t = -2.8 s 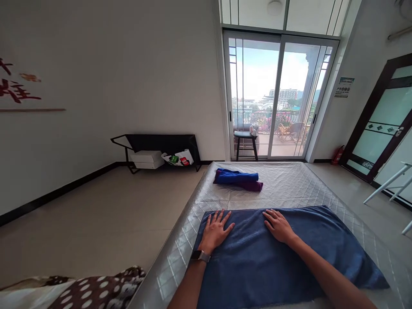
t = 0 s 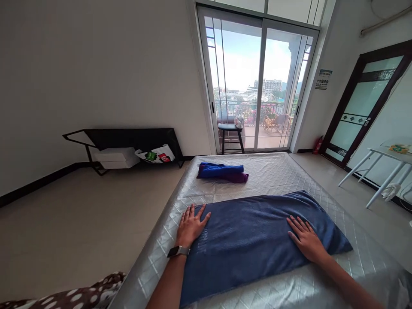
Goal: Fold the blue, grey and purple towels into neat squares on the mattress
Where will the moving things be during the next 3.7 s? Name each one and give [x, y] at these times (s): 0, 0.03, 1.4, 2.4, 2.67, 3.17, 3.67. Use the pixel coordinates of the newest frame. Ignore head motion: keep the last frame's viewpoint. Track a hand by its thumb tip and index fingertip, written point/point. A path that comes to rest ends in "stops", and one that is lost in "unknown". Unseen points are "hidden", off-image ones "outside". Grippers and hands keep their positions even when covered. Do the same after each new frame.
grey-blue towel: [257, 240] [257, 240] [257, 240] [260, 231] [262, 234] [254, 234] [257, 235]
left hand: [208, 214]/[203, 203] [208, 214]/[203, 203] [207, 215]/[202, 204] [204, 217]/[200, 206] [204, 218]/[201, 208] [336, 250]/[330, 245] [343, 246]/[343, 245]
right hand: [289, 232]/[285, 218] [294, 229]/[290, 217] [329, 214]/[327, 212] [304, 190]/[304, 190] [305, 190]/[305, 190] [322, 207]/[320, 205] [303, 187]/[304, 188]

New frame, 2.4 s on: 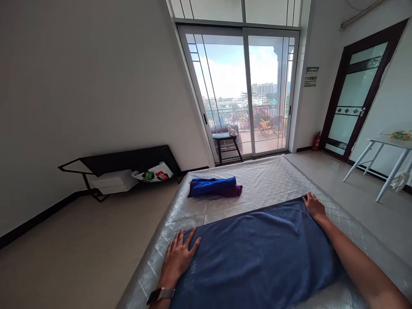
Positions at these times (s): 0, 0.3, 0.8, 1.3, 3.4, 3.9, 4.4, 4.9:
grey-blue towel: [254, 256] [256, 259] [247, 261] [252, 260] [221, 269] [232, 238] [325, 291] [287, 246]
left hand: [196, 242]/[192, 229] [196, 243]/[193, 231] [345, 270]/[337, 264] [354, 261]/[353, 260] outside [78, 297]/[95, 269] outside/[203, 277] [242, 295]/[243, 272]
right hand: [303, 196]/[304, 196] [304, 197]/[304, 195] [325, 213]/[323, 211] [301, 192]/[303, 194] [192, 218]/[195, 215] [290, 174]/[279, 165] [387, 194]/[370, 178] [261, 174]/[257, 171]

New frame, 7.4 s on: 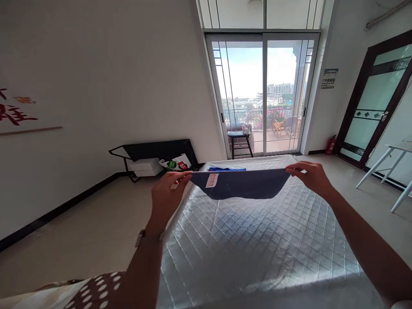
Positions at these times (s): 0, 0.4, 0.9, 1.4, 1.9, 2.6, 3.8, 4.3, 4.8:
grey-blue towel: [241, 184] [249, 219] [250, 226] stops
left hand: [190, 176]/[191, 174] [214, 250]/[218, 250] [205, 267]/[213, 259] [275, 230]/[273, 218] [226, 252]/[219, 235] [258, 216]/[256, 206] [236, 201]/[232, 195] [256, 204]/[254, 198] unknown
right hand: [287, 171]/[285, 171] [289, 230]/[287, 223] [290, 239]/[286, 235] [274, 228]/[270, 216] [272, 227]/[273, 215] [267, 200]/[267, 193] stops

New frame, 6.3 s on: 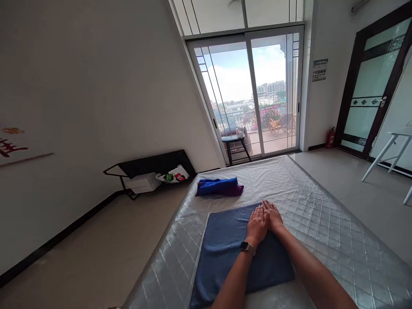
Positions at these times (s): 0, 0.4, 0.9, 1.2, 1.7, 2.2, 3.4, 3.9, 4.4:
left hand: [267, 215]/[264, 206] [235, 233]/[233, 222] [213, 244]/[207, 234] [215, 244]/[208, 235] [227, 245]/[223, 231] [267, 270]/[264, 247] [225, 271]/[224, 252] [202, 295]/[205, 269] [202, 293]/[204, 271]
right hand: [262, 212]/[261, 202] [260, 210]/[261, 201] [261, 209]/[261, 200] [266, 216]/[263, 205] [270, 247]/[269, 231] [270, 248]/[268, 231] [270, 267]/[271, 246] [272, 267]/[272, 246] [272, 262]/[273, 243]

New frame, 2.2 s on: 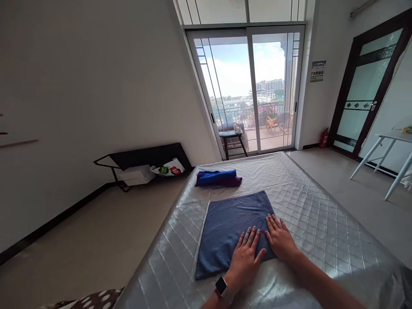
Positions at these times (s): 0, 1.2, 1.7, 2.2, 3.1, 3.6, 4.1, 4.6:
left hand: [263, 249]/[260, 231] [225, 252]/[223, 236] [204, 271]/[206, 250] [204, 269]/[205, 251] [263, 217]/[259, 206] [227, 223]/[221, 214] [222, 224]/[215, 217] [219, 225]/[214, 218]
right hand: [266, 231]/[264, 218] [266, 247]/[266, 230] [267, 247]/[268, 230] [268, 243]/[268, 228] [260, 218]/[259, 207] [260, 218]/[260, 207] [262, 218]/[264, 208] [256, 200]/[258, 193]

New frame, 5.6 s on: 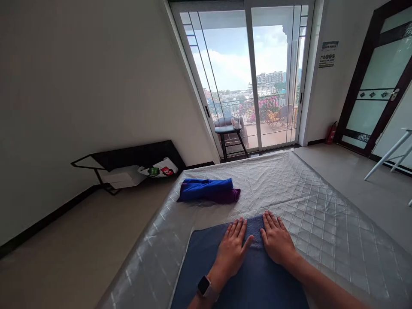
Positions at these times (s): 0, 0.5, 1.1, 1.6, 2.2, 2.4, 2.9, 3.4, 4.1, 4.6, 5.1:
grey-blue towel: [235, 266] [235, 266] [235, 266] [235, 266] [243, 249] [242, 242] [242, 242] [241, 239] [253, 229] [249, 227] [249, 227]
pile of blue and purple towels: [209, 191] [209, 191] [209, 191] [209, 191] [209, 191] [209, 191] [209, 191] [203, 183] stops
left hand: [249, 238]/[246, 220] [207, 242]/[202, 225] [206, 242]/[201, 225] [200, 238]/[204, 227] [203, 222]/[205, 222] [209, 209]/[209, 207] [210, 200]/[209, 192] [215, 181]/[213, 173] [253, 196]/[253, 188] [265, 192]/[265, 185] [218, 200]/[216, 192]
right hand: [262, 230]/[261, 215] [262, 232]/[262, 215] [263, 232]/[261, 214] [263, 228]/[262, 215] [267, 202]/[264, 203] [265, 194]/[263, 194] [266, 193]/[261, 194] [266, 194]/[261, 194] [269, 182]/[266, 182] [264, 189]/[262, 182] [263, 187]/[263, 180]

